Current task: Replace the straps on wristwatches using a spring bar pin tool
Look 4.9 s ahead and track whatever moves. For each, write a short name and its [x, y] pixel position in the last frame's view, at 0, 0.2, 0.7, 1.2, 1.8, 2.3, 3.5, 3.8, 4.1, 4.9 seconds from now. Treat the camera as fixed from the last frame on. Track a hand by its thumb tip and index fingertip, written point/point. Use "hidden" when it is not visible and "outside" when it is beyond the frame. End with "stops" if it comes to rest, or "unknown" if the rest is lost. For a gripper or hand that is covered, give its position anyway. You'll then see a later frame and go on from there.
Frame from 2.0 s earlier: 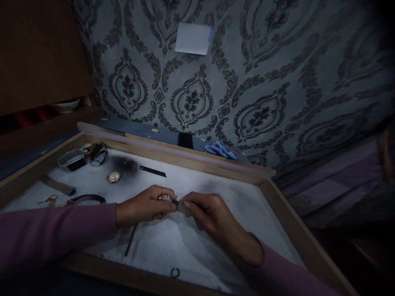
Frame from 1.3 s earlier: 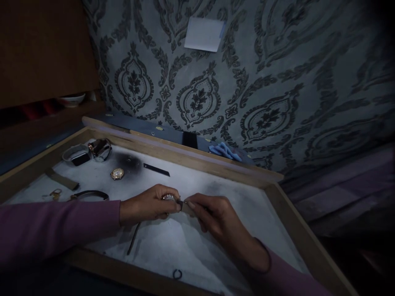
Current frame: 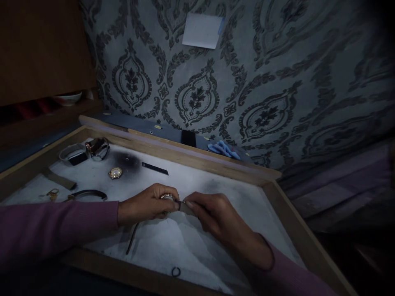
right hand: [187, 202]/[183, 214] [187, 202]/[183, 214] [185, 201]/[181, 212] [186, 200]/[180, 210] [187, 200]/[179, 210] [185, 201]/[183, 216] [185, 204]/[183, 218] [187, 202]/[179, 209] stops

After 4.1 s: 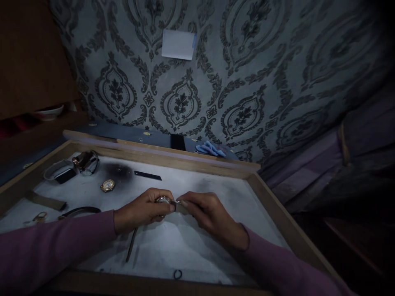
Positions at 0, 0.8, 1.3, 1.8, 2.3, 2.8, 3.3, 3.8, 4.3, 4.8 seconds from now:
right hand: [181, 202]/[175, 210] [181, 203]/[176, 212] [179, 203]/[178, 216] [181, 205]/[180, 215] [181, 204]/[180, 214] [184, 202]/[180, 209] [181, 203]/[178, 213] [180, 203]/[178, 214] [181, 204]/[179, 216] [183, 207]/[184, 223]

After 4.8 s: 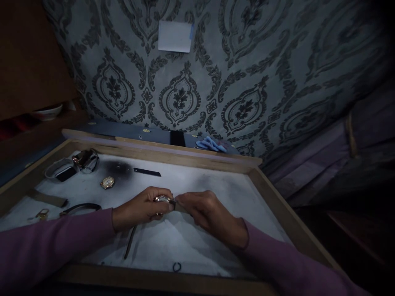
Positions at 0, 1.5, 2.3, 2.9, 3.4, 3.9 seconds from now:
olive strap half with dark end: [181, 208] [182, 207] [182, 206] [183, 206] [183, 204] [186, 199]
thin spring bar pin tool: [178, 198] [180, 197] [180, 195] [182, 192] [183, 192] [186, 187]
left hand: [176, 208]/[169, 209] [175, 205]/[169, 210] [175, 211]/[168, 211] [172, 219]/[167, 215] [169, 218]/[169, 211] [167, 206]/[161, 203]
right hand: [182, 202]/[182, 217] [180, 198]/[176, 206] [181, 196]/[176, 203] [182, 193]/[178, 200] [182, 192]/[178, 198] [184, 187]/[182, 195]

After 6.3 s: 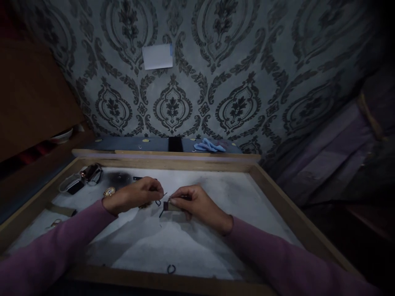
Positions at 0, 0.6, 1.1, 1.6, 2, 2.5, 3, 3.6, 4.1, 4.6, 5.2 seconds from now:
olive strap half with dark end: [173, 207] [173, 208] [171, 213] [174, 209] [174, 208] [172, 211] [175, 188] [173, 191] [172, 192] stops
thin spring bar pin tool: [183, 197] [182, 197] [180, 200] [182, 195] [182, 195] [180, 198] [186, 189] [184, 190] stops
left hand: [167, 195]/[162, 199] [169, 198]/[165, 206] [171, 205]/[167, 209] [169, 204]/[167, 200] [167, 202]/[168, 200] [168, 202]/[164, 204] [166, 192]/[161, 194] [169, 198]/[163, 198] [169, 197]/[163, 199] [170, 195]/[165, 197] [170, 200]/[167, 199]
right hand: [168, 200]/[169, 204] [166, 199]/[172, 205] [163, 203]/[171, 209] [168, 194]/[173, 203] [168, 193]/[173, 202] [164, 197]/[171, 207] [172, 186]/[178, 195] [171, 189]/[172, 194] [170, 190]/[171, 195] [169, 192]/[169, 197] [169, 193]/[170, 200]

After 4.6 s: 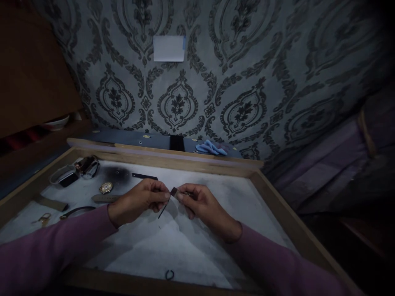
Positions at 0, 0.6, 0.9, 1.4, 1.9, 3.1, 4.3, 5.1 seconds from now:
round metal watch with one strap half: hidden hidden hidden hidden [145, 198] [155, 209] [157, 210] [155, 215]
olive strap half with dark end: [176, 193] [177, 195] [176, 196] [176, 195] [176, 195] [174, 204] [170, 211] [169, 219]
thin spring bar pin tool: [188, 193] [189, 195] [189, 196] [189, 196] [189, 195] [187, 203] [183, 207] [182, 212]
left hand: [175, 196]/[168, 197] [173, 201]/[170, 200] [174, 201]/[169, 200] [173, 201]/[169, 197] [148, 203]/[146, 194] [159, 220]/[156, 215] [163, 225]/[158, 221] [157, 230]/[153, 223]
right hand: [173, 193]/[172, 198] [174, 195]/[172, 201] [172, 196]/[172, 201] [173, 193]/[173, 201] [173, 194]/[173, 198] [172, 203]/[170, 205] [167, 209]/[168, 218] [166, 217]/[165, 223]

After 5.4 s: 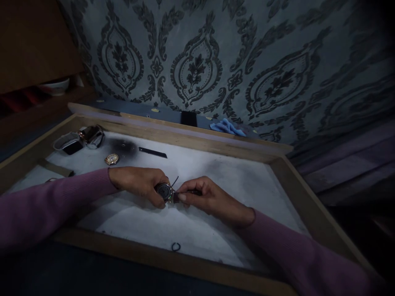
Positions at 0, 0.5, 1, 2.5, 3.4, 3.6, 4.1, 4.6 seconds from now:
right hand: [175, 196]/[173, 201] [176, 195]/[174, 200] [177, 190]/[171, 193] stops

